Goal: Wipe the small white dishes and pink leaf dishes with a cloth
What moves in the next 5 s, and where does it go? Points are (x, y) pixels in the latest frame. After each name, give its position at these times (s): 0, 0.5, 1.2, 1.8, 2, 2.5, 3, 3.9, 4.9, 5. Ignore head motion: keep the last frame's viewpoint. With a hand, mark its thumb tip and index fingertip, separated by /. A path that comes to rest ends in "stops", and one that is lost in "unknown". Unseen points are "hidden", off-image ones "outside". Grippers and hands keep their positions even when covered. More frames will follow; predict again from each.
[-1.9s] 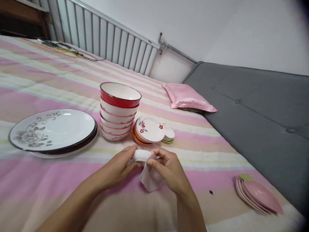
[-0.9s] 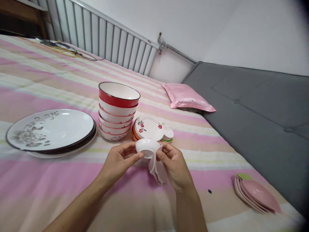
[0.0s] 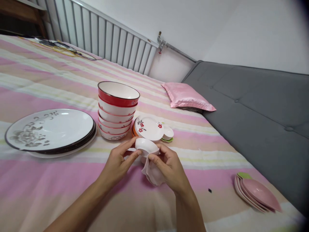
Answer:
pale pink cloth: (154, 171) (153, 168) (156, 170) (157, 169) (156, 169) (155, 169) (155, 168) (154, 166) (152, 163) (151, 162)
right hand: (150, 154)/(147, 149) (149, 154)/(154, 148) (159, 146)/(153, 149) (159, 148)/(149, 139) (156, 149)/(149, 140) (154, 151)/(148, 144) (154, 150)/(153, 138) (154, 149)/(151, 150) (151, 150)/(154, 146) (152, 149)/(151, 149)

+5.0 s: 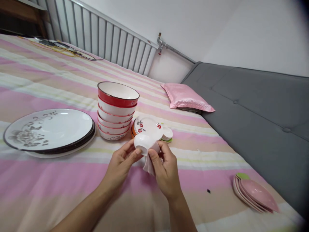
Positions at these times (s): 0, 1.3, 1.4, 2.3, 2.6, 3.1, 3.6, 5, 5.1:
small white dish: (145, 143) (144, 151) (144, 151) (146, 147) (147, 147) (144, 152) (147, 149) (142, 150) (148, 148)
pale pink cloth: (150, 162) (144, 171) (144, 171) (153, 167) (151, 170) (141, 174) (154, 170) (147, 173) (156, 168)
left hand: (142, 149)/(142, 135) (140, 156)/(146, 142) (140, 155)/(147, 141) (145, 153)/(144, 141) (141, 152)/(142, 136) (136, 156)/(148, 142) (144, 155)/(143, 141) (140, 156)/(142, 137) (143, 155)/(142, 140)
right hand: (151, 149)/(150, 149) (148, 155)/(148, 159) (148, 155)/(148, 159) (160, 147)/(153, 151) (156, 150)/(150, 152) (145, 156)/(144, 160) (160, 148)/(151, 142) (150, 153)/(145, 153) (161, 148)/(152, 145)

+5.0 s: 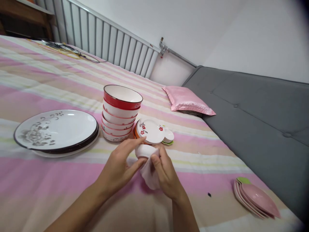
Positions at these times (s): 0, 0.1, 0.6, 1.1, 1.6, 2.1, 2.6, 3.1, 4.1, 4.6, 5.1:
small white dish: (146, 151) (152, 149) (150, 149) (149, 151) (148, 153) (146, 156) (147, 152) (146, 155) (150, 153) stops
pale pink cloth: (151, 173) (160, 169) (155, 173) (153, 173) (149, 177) (142, 182) (154, 175) (145, 178) (161, 170) stops
left hand: (144, 157)/(146, 139) (147, 156)/(146, 142) (145, 154)/(145, 138) (145, 155)/(147, 139) (142, 158)/(147, 142) (142, 160)/(152, 148) (146, 158)/(148, 145) (141, 158)/(150, 145) (148, 159)/(150, 145) (146, 159)/(147, 144) (147, 160)/(150, 146)
right hand: (154, 154)/(149, 154) (165, 150)/(156, 146) (158, 153)/(153, 148) (156, 156)/(151, 146) (152, 158)/(150, 161) (143, 160)/(143, 164) (157, 154)/(150, 153) (148, 158)/(146, 162) (164, 150)/(158, 159) (164, 151)/(158, 156) (162, 152)/(158, 159)

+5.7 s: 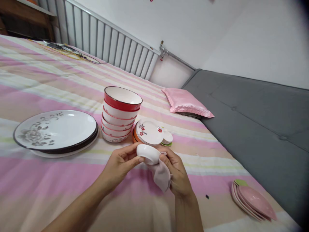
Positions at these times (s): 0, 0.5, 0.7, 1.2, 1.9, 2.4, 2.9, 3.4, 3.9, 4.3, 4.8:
small white dish: (148, 154) (146, 149) (141, 144) (135, 141) (146, 154) (145, 209) (144, 225) (144, 225) outside outside outside
pale pink cloth: (162, 175) (159, 168) (157, 160) (150, 179) (138, 187) (171, 200) (169, 225) (169, 229) outside (141, 223) outside
left hand: (145, 159)/(148, 145) (142, 154)/(146, 141) (138, 148)/(139, 137) (131, 147)/(130, 139) (138, 164)/(142, 160) (135, 226)/(139, 226) outside/(111, 209) outside/(115, 212) (121, 227)/(125, 206) (110, 219)/(111, 188) outside/(28, 215)
right hand: (160, 154)/(153, 155) (165, 148)/(155, 146) (170, 146)/(162, 147) (151, 162)/(138, 164) (158, 164)/(164, 159) (182, 189)/(177, 186) (203, 224)/(198, 207) (198, 227)/(200, 214) outside outside outside

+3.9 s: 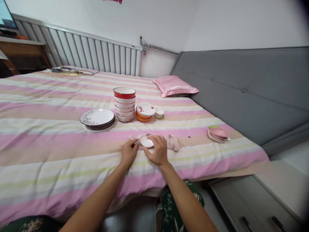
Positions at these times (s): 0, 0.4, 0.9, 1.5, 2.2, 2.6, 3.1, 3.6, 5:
small white dish: (147, 142) (144, 140) (132, 140) (125, 144) stops
pale pink cloth: (165, 142) (148, 143) (122, 148) (135, 149) (139, 147) (129, 145) stops
left hand: (139, 143)/(139, 139) (134, 141)/(131, 135) (103, 148)/(104, 140) (129, 149)/(131, 136) (129, 155)/(132, 152) (128, 155)/(134, 150) (129, 153)/(135, 149) (128, 152)/(129, 152) (128, 154)/(133, 153)
right hand: (146, 146)/(148, 137) (145, 144)/(144, 144) (133, 147)/(132, 146) (140, 144)/(142, 140) (147, 134)/(146, 132) (134, 145)/(128, 140) (134, 145)/(132, 144) (131, 151)/(127, 144) (133, 146)/(130, 141)

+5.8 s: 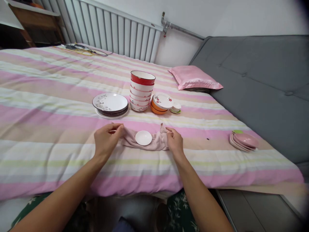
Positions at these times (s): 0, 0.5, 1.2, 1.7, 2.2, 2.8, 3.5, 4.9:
left hand: (123, 127)/(123, 125) (122, 130)/(113, 123) (125, 138)/(121, 134) (122, 138)/(116, 133) (126, 134)/(122, 134) (140, 145)/(144, 143) (141, 146)/(143, 147) (141, 147)/(143, 148)
right hand: (170, 132)/(165, 128) (165, 130)/(168, 130) (173, 137)/(169, 136) (169, 136)/(171, 138) (174, 133)/(174, 133) (149, 138)/(145, 137) (152, 144)/(145, 143) (146, 147)/(143, 146)

